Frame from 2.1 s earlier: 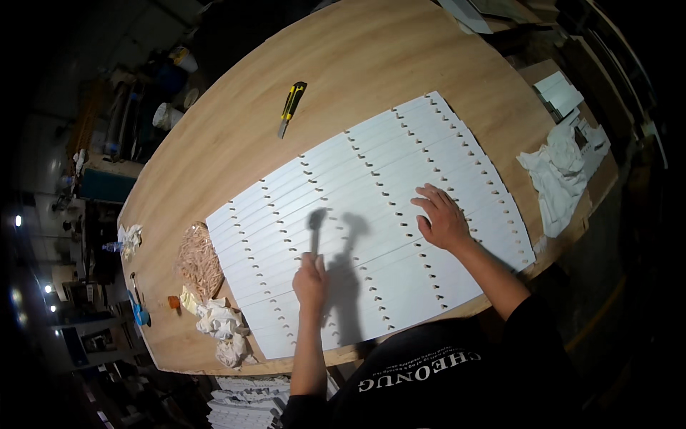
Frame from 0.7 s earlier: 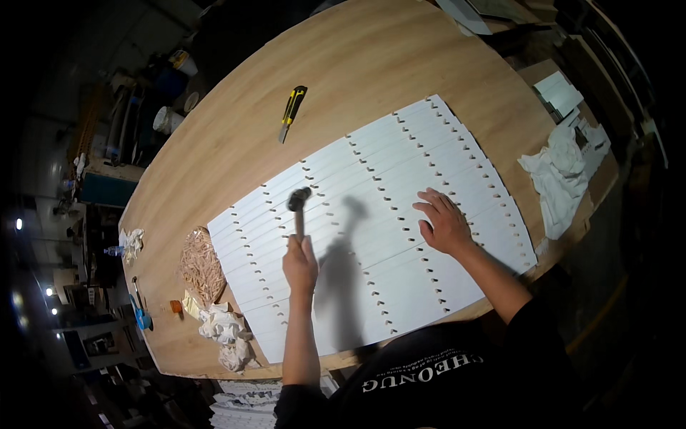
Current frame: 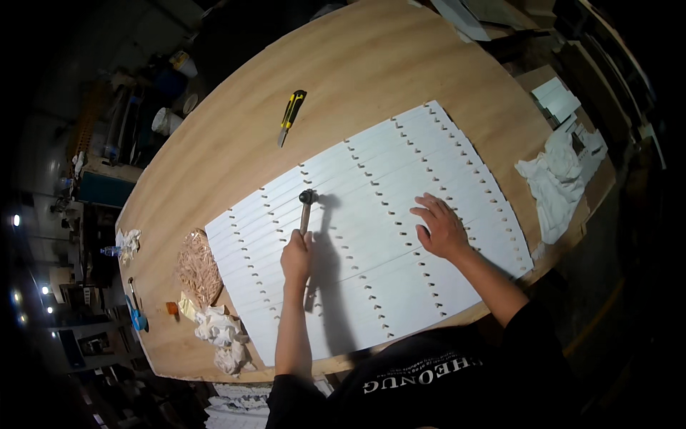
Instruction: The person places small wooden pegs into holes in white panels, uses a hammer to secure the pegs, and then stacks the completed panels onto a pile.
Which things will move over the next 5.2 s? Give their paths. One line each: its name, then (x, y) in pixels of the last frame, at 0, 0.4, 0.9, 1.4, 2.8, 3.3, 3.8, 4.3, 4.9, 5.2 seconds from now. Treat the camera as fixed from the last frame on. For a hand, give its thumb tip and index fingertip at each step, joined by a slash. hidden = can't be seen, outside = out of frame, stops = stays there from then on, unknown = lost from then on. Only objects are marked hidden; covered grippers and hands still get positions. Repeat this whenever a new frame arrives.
ball-peen hammer with wooden handle: (305, 214) (300, 204) (289, 195) (294, 197) (282, 162) (311, 284) (400, 320) (406, 322) (410, 326) (419, 334)
left hand: (306, 232)/(301, 240) (302, 222)/(297, 231) (298, 216)/(294, 225) (295, 209)/(290, 219) (291, 182)/(287, 192) (318, 296)/(328, 305) (398, 336)/(394, 339) (410, 340)/(401, 340) (411, 342)/(401, 339) (417, 351)/(406, 348)

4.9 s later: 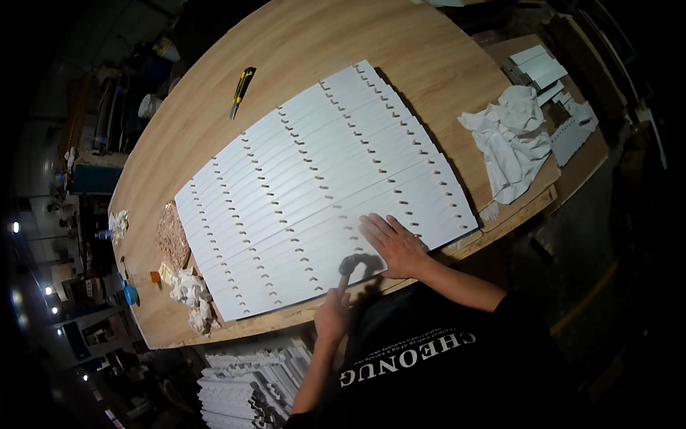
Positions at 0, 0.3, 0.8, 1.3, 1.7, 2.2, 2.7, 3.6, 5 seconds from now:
ball-peen hammer with wooden handle: (344, 282) (355, 291) (340, 282) (337, 258) (332, 246) (313, 232) (313, 213) (295, 181) (278, 140)
left hand: (345, 299)/(336, 295) (353, 309)/(342, 305) (344, 296)/(336, 292) (338, 274)/(329, 273) (331, 267)/(323, 268) (321, 248)/(312, 251) (315, 232)/(306, 236) (304, 199)/(297, 204) (288, 160)/(281, 167)

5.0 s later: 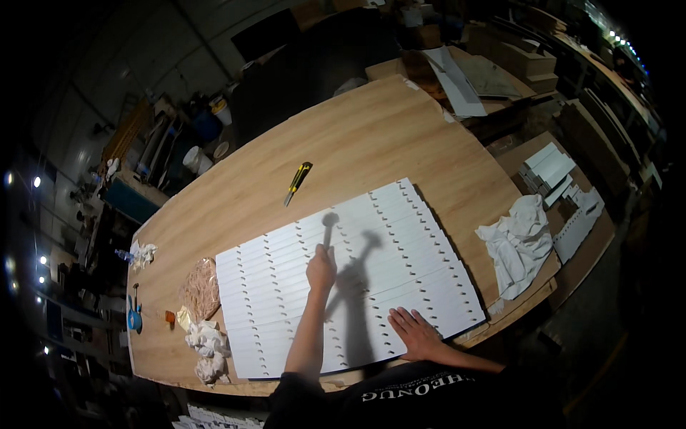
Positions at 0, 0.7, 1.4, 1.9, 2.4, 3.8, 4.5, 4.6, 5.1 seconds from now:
ball-peen hammer with wooden handle: (327, 235) (327, 235) (323, 220) (310, 223) (353, 290) (415, 351) (412, 339) (412, 336) (401, 330)
left hand: (333, 253)/(325, 258) (328, 241)/(323, 247) (323, 230)/(315, 234) (317, 234)/(313, 238) (359, 308)/(359, 312) (419, 362)/(411, 362) (415, 354)/(408, 352) (418, 349)/(409, 348) (411, 337)/(404, 335)
right hand: (401, 357)/(392, 318) (402, 357)/(392, 318) (403, 359)/(393, 321) (402, 356)/(391, 318) (450, 339)/(442, 294) (462, 330)/(449, 306) stops

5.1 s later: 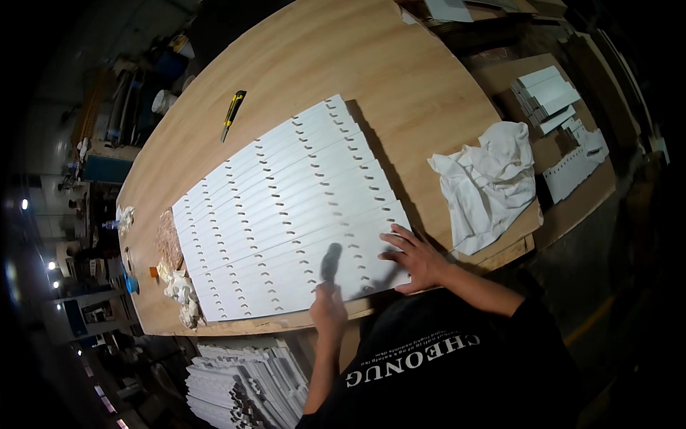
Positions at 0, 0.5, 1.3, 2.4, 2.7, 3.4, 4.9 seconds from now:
ball-peen hammer with wooden handle: (329, 278) (336, 268) (316, 243) (310, 195) (309, 216) (307, 219) (298, 236)
left hand: (341, 287)/(334, 284) (339, 283)/(332, 282) (323, 257)/(323, 257) (320, 211)/(314, 218) (316, 236)/(313, 237) (317, 254)/(318, 251) (311, 239)/(311, 247)
right hand: (402, 285)/(389, 257) (401, 285)/(387, 257) (402, 286)/(388, 258) (404, 286)/(393, 258) (401, 285)/(388, 256) (345, 118)/(356, 97) (341, 98)/(337, 104)

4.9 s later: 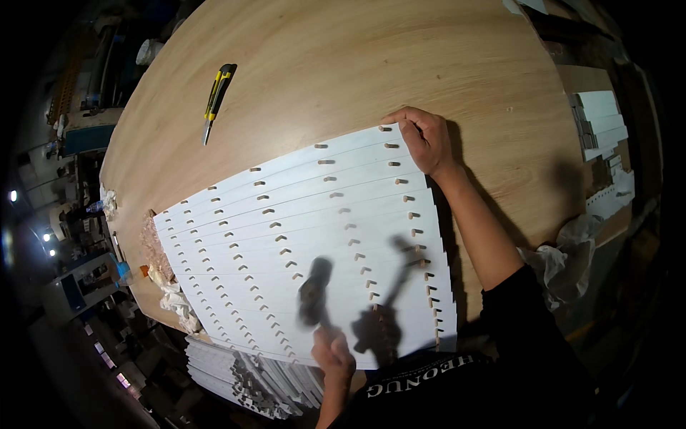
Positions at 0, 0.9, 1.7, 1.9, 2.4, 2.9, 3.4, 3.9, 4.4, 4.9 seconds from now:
ball-peen hammer with wooden handle: (322, 314) (309, 292) (282, 263) (298, 242) (306, 221) (273, 231) (290, 214) (294, 190) (324, 179) (299, 180)
left hand: (339, 327)/(335, 323) (328, 309)/(327, 305) (312, 294)/(310, 293) (309, 286)/(310, 285) (312, 267)/(309, 268) (301, 266)/(301, 267) (300, 258)/(300, 261) (298, 235)/(297, 239) (327, 225)/(320, 224) (313, 229)/(314, 235)

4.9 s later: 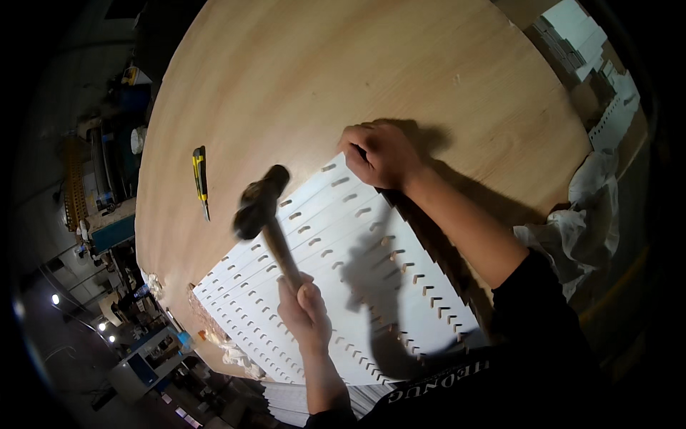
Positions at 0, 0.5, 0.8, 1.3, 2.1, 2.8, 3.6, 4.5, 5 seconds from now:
ball-peen hammer with wooden handle: (277, 241) (323, 235) (316, 234) (322, 254) (320, 302) (352, 277) (348, 340) (360, 297) (375, 303)
left hand: (300, 280)/(308, 282) (330, 277)/(327, 286) (325, 274)/(324, 280) (334, 293)/(333, 294) (340, 318)/(338, 314) (356, 308)/(354, 314) (368, 346)/(363, 339) (376, 333)/(373, 332) (382, 339)/(379, 340)
right hand: (352, 149)/(350, 148) (350, 148)/(350, 150) (350, 150)/(351, 152) (349, 149)/(349, 151) (351, 149)/(350, 152) (350, 148)/(349, 151) (347, 150)/(347, 152) (436, 277)/(433, 247) (436, 271)/(430, 243)

